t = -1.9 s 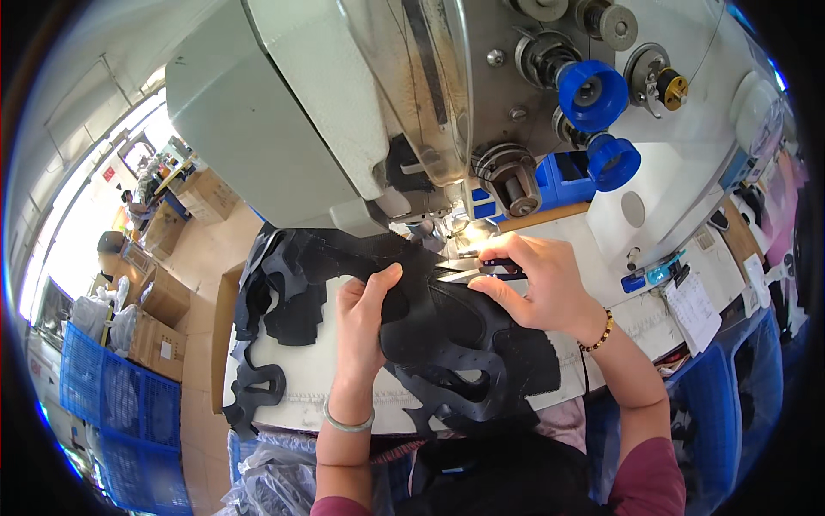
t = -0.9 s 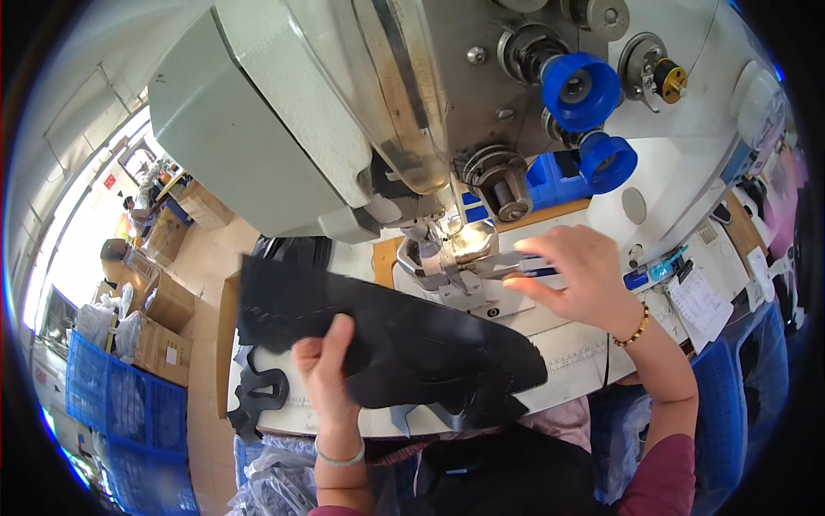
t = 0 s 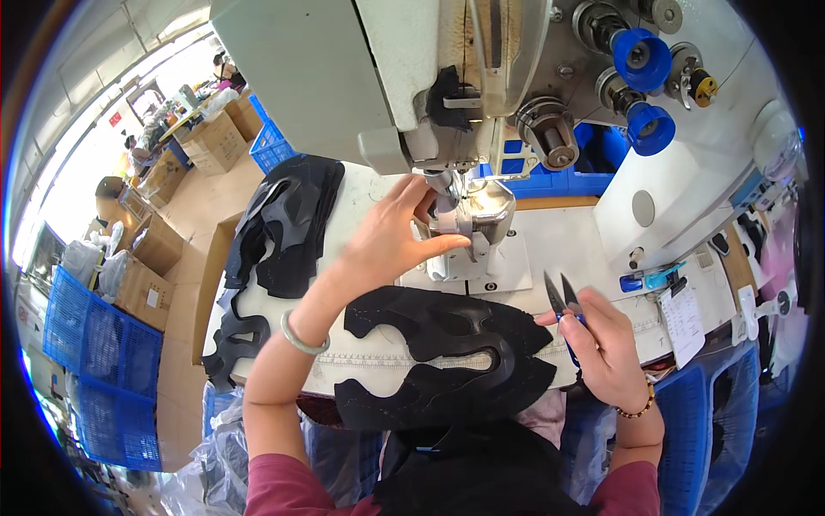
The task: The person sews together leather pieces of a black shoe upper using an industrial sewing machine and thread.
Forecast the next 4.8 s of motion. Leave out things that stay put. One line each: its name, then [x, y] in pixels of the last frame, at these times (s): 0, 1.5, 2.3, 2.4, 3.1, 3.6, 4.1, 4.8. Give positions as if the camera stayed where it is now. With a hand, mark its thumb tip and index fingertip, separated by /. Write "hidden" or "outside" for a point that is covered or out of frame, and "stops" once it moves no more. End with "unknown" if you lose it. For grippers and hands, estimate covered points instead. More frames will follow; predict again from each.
black leather shoe upper: [451, 346] [451, 346] [451, 346] [451, 346] [451, 346] [452, 346] [480, 311] [472, 256]
blue-handled thread snips: [570, 312] [464, 251] [496, 269] [493, 272] [505, 281] [604, 309] [616, 307] [616, 307]
metal bobbin cover: [432, 230] [391, 237] [396, 231] [391, 227] [434, 218] [427, 211] stops
left hand: [464, 244]/[436, 189] [439, 180]/[435, 189] [375, 203]/[383, 211] [362, 195]/[386, 211] [414, 185]/[429, 185] [411, 324]/[403, 283] [439, 279]/[439, 289] [445, 233]/[427, 263]
right hand: [563, 320]/[549, 311] [463, 278]/[449, 289] [481, 256]/[466, 235] [490, 256]/[465, 238] [485, 264]/[481, 243] [554, 338]/[572, 301] [511, 315]/[486, 281] [511, 237]/[495, 211]

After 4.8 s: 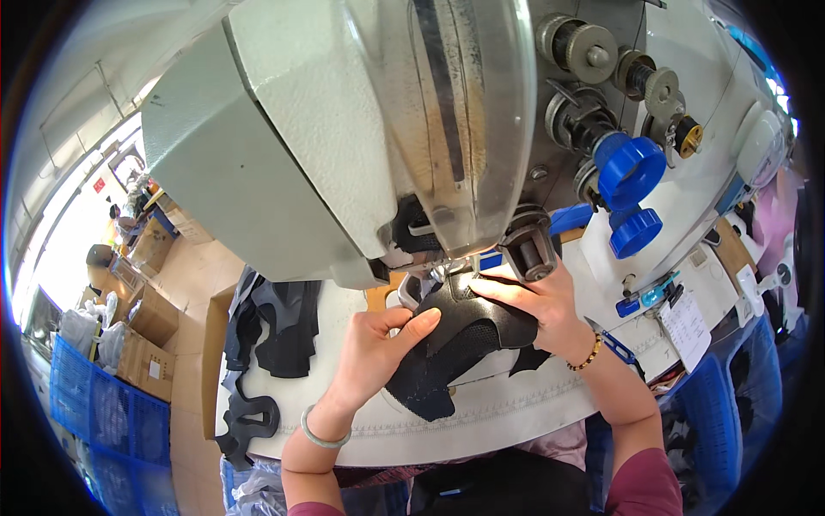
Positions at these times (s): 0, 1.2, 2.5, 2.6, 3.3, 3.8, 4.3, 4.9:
black leather shoe upper: [462, 335] [461, 333] [486, 307] [485, 306] [471, 327] [471, 322] [533, 312] [501, 338]
left hand: [433, 314]/[420, 343] [432, 311]/[424, 339] [447, 331]/[443, 305] [445, 332]/[442, 306] [443, 331]/[445, 311] [437, 323]/[438, 304] [448, 351]/[466, 316] [423, 342]/[459, 316]
right hand: [498, 304]/[479, 285] [488, 316]/[484, 277] [516, 316]/[531, 308] [515, 317]/[530, 308] [507, 312]/[513, 295] [501, 298]/[512, 289] [477, 329]/[489, 328] [552, 337]/[560, 315]

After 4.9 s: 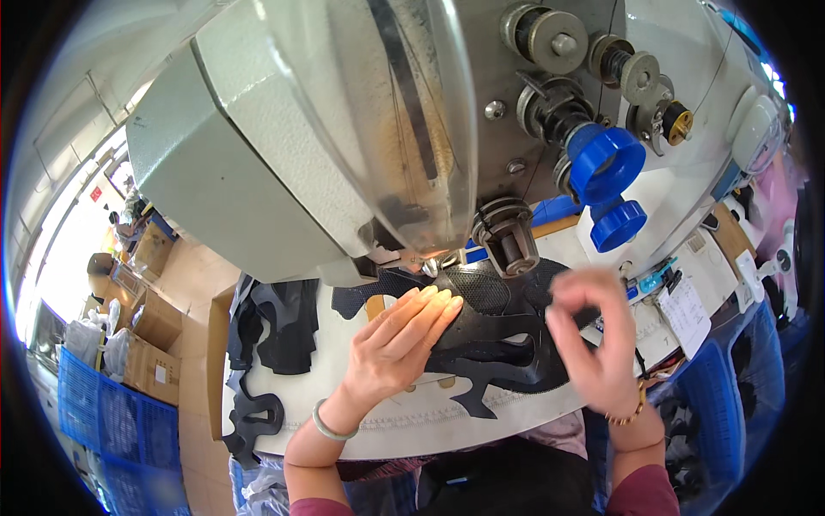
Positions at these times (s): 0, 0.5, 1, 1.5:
left hand: [420, 331]/[454, 304] [410, 319]/[444, 293] [471, 365]/[467, 346] [502, 372]/[499, 360]
right hand: [547, 323]/[555, 301] [529, 324]/[536, 310] [525, 341]/[528, 316] [527, 335]/[532, 318]

